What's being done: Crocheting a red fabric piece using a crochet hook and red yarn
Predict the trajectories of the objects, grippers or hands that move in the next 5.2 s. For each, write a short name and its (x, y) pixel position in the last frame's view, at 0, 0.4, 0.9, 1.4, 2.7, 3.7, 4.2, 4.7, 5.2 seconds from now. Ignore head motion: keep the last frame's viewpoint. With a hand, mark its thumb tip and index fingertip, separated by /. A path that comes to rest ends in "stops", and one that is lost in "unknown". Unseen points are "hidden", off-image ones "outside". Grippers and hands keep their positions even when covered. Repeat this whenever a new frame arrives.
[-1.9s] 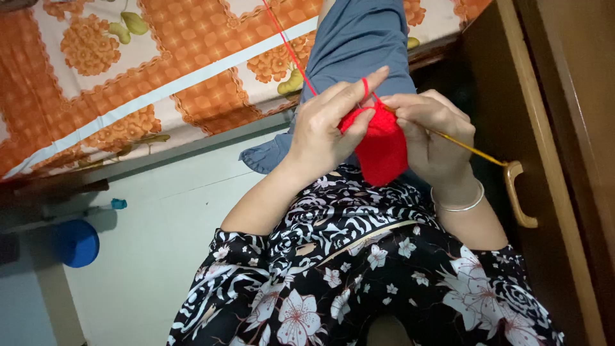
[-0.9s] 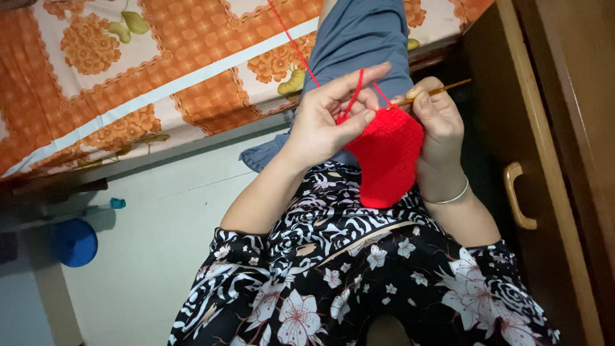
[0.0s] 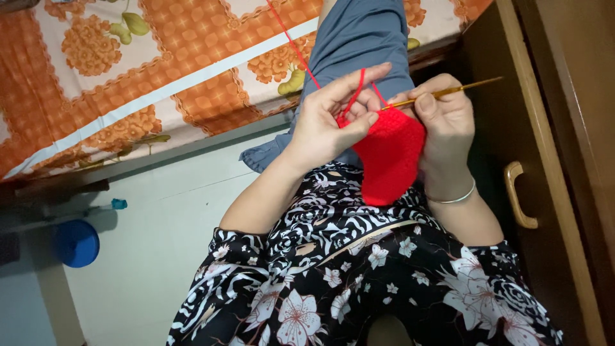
red crocheted fabric piece: (389, 154) (395, 149) (395, 151) (395, 152) (392, 151) (391, 148) (391, 150) (395, 156) (400, 161)
gold crochet hook: (440, 93) (456, 97) (458, 101) (461, 101) (467, 113) (462, 125) (467, 135) (462, 116) (469, 119)
left hand: (372, 121)/(384, 71) (372, 121)/(387, 74) (375, 118)/(382, 75) (376, 120)/(382, 75) (381, 117)/(380, 73) (386, 114)/(388, 85) (384, 116)/(386, 87) (389, 130)/(386, 78) (390, 135)/(391, 83)
right hand: (421, 99)/(418, 96) (419, 104)/(422, 101) (419, 105)/(419, 107) (427, 103)/(427, 104) (417, 109)/(417, 110) (431, 116)/(422, 115) (428, 119)/(421, 121) (428, 118)/(421, 122) (425, 129)/(418, 130)

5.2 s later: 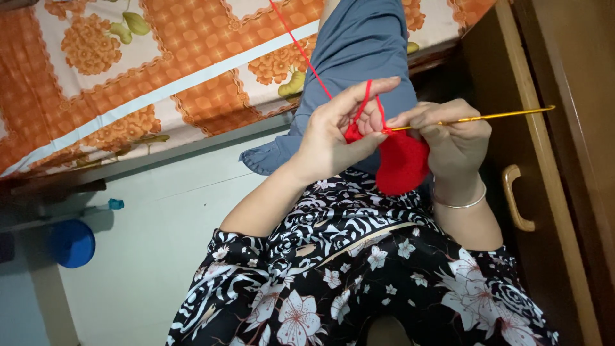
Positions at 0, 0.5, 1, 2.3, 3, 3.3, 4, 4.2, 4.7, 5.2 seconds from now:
red crocheted fabric piece: (400, 161) (391, 153) (391, 150) (397, 155) (399, 153) (394, 153) (388, 157) (388, 158) (369, 151) (380, 153)
gold crochet hook: (469, 119) (461, 134) (463, 115) (476, 118) (474, 113) (466, 124) (439, 105) (441, 104) (436, 98) (422, 96)
left hand: (390, 135)/(391, 84) (384, 126)/(386, 66) (382, 118)/(380, 68) (382, 124)/(388, 78) (387, 112)/(397, 84) (387, 112)/(399, 85) (393, 116)/(397, 83) (391, 119)/(400, 92) (415, 139)/(408, 117) (390, 111)/(386, 88)
right hand: (425, 129)/(418, 130) (417, 121)/(416, 121) (433, 115)/(427, 111) (427, 120)/(422, 116) (419, 117)/(419, 111) (409, 113)/(409, 112) (435, 104)/(418, 107) (437, 104)/(421, 106) (428, 94)/(411, 91) (435, 96)/(421, 89)

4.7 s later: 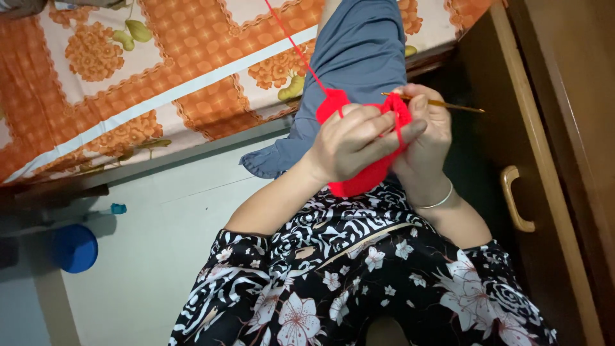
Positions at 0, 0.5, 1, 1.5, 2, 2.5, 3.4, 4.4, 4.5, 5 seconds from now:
red crocheted fabric piece: (367, 154) (378, 156) (379, 152) (386, 152) (376, 160) (381, 152) (383, 136) (391, 143) (390, 148) (381, 161)
gold crochet hook: (432, 102) (419, 99) (441, 113) (456, 129) (464, 138) (445, 110) (444, 134) (455, 126) (458, 126) (456, 137)
left hand: (412, 142)/(405, 120) (387, 114)/(383, 92) (384, 113)/(375, 63) (379, 124)/(377, 66) (377, 132)/(389, 75) (386, 122)/(397, 70) (388, 100)/(392, 70) (376, 123)/(383, 69) (375, 124)/(384, 72) (365, 129)/(390, 83)
right hand: (425, 97)/(408, 95) (432, 99)/(418, 92) (418, 113)/(410, 104) (416, 123)/(410, 118) (420, 127)/(416, 128) (428, 112)/(416, 111) (404, 107)/(417, 108) (405, 113)/(411, 116) (410, 118)/(412, 117) (404, 125)/(412, 129)

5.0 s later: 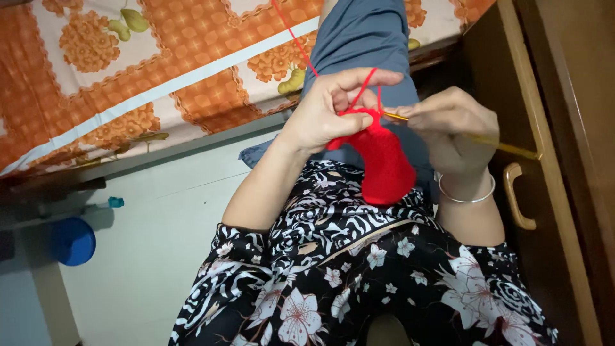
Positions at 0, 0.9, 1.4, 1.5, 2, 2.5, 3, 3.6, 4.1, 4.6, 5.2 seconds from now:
red crocheted fabric piece: (382, 159) (381, 144) (388, 142) (389, 144) (385, 161) (384, 147) (385, 149) (379, 156) (373, 152) (374, 144) (375, 138)
gold crochet hook: (459, 135) (459, 137) (451, 132) (452, 132) (462, 141) (445, 106) (446, 99) (444, 93) (466, 93) (470, 106) (455, 127)
left hand: (365, 125)/(392, 78) (383, 121)/(394, 68) (391, 117)/(390, 73) (390, 118)/(390, 73) (376, 120)/(394, 77) (384, 120)/(398, 80) (388, 125)/(402, 76) (372, 131)/(395, 87) (371, 128)/(392, 86) (373, 119)/(396, 81) (365, 108)/(391, 71)
right hand: (406, 122)/(414, 126) (421, 126)/(422, 125) (420, 119)/(425, 120) (422, 120)/(425, 122) (428, 121)/(425, 130) (426, 107)/(420, 110) (423, 102)/(418, 99) (435, 95)/(424, 96) (438, 103)/(430, 101) (425, 106)/(426, 105) (411, 117)/(399, 112)

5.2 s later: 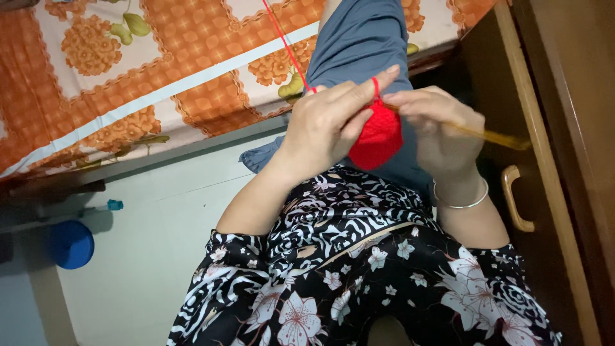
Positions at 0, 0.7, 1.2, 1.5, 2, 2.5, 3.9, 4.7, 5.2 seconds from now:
red crocheted fabric piece: (376, 137) (375, 142) (385, 124) (383, 126) (379, 128) (380, 137) (387, 129) (375, 123) (373, 123)
gold crochet hook: (456, 127) (436, 97) (390, 71) (390, 75) (379, 79) (394, 93) (389, 77) (372, 72) (376, 72)
left hand: (366, 108)/(392, 71) (364, 108)/(379, 67) (342, 89)/(346, 59) (352, 90)/(357, 65) (345, 92)/(349, 68) (353, 100)/(359, 81) (363, 96)/(365, 71) (340, 85)/(346, 62) (343, 87)/(346, 64)
right hand: (412, 117)/(400, 112) (396, 101)/(391, 96) (421, 118)/(420, 95) (380, 132)/(377, 122) (396, 134)/(400, 107) (412, 117)/(419, 108) (426, 95)/(418, 95) (365, 140)/(362, 111) (391, 116)/(400, 89)

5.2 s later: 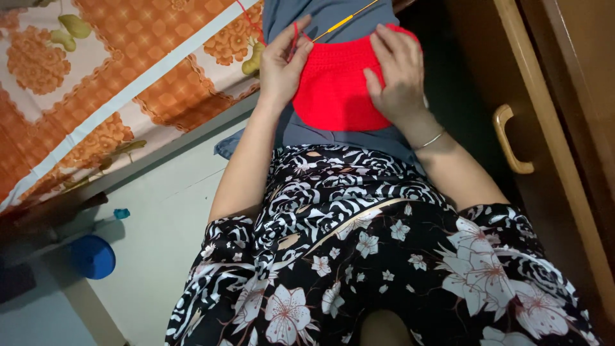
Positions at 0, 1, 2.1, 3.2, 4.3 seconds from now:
red crocheted fabric piece: (350, 82) (354, 86) (354, 86) (357, 95) (347, 103)
gold crochet hook: (344, 21) (343, 37) (348, 35) (379, 28) (398, 33)
left hand: (310, 47)/(307, 19) (306, 55)/(303, 33) (308, 49)/(307, 27) (305, 34)/(337, 13) (304, 89)/(321, 30)
right hand: (368, 69)/(371, 36) (349, 102)/(342, 64) (363, 88)/(402, 35) (361, 46)/(349, 45) (374, 48)/(365, 48)

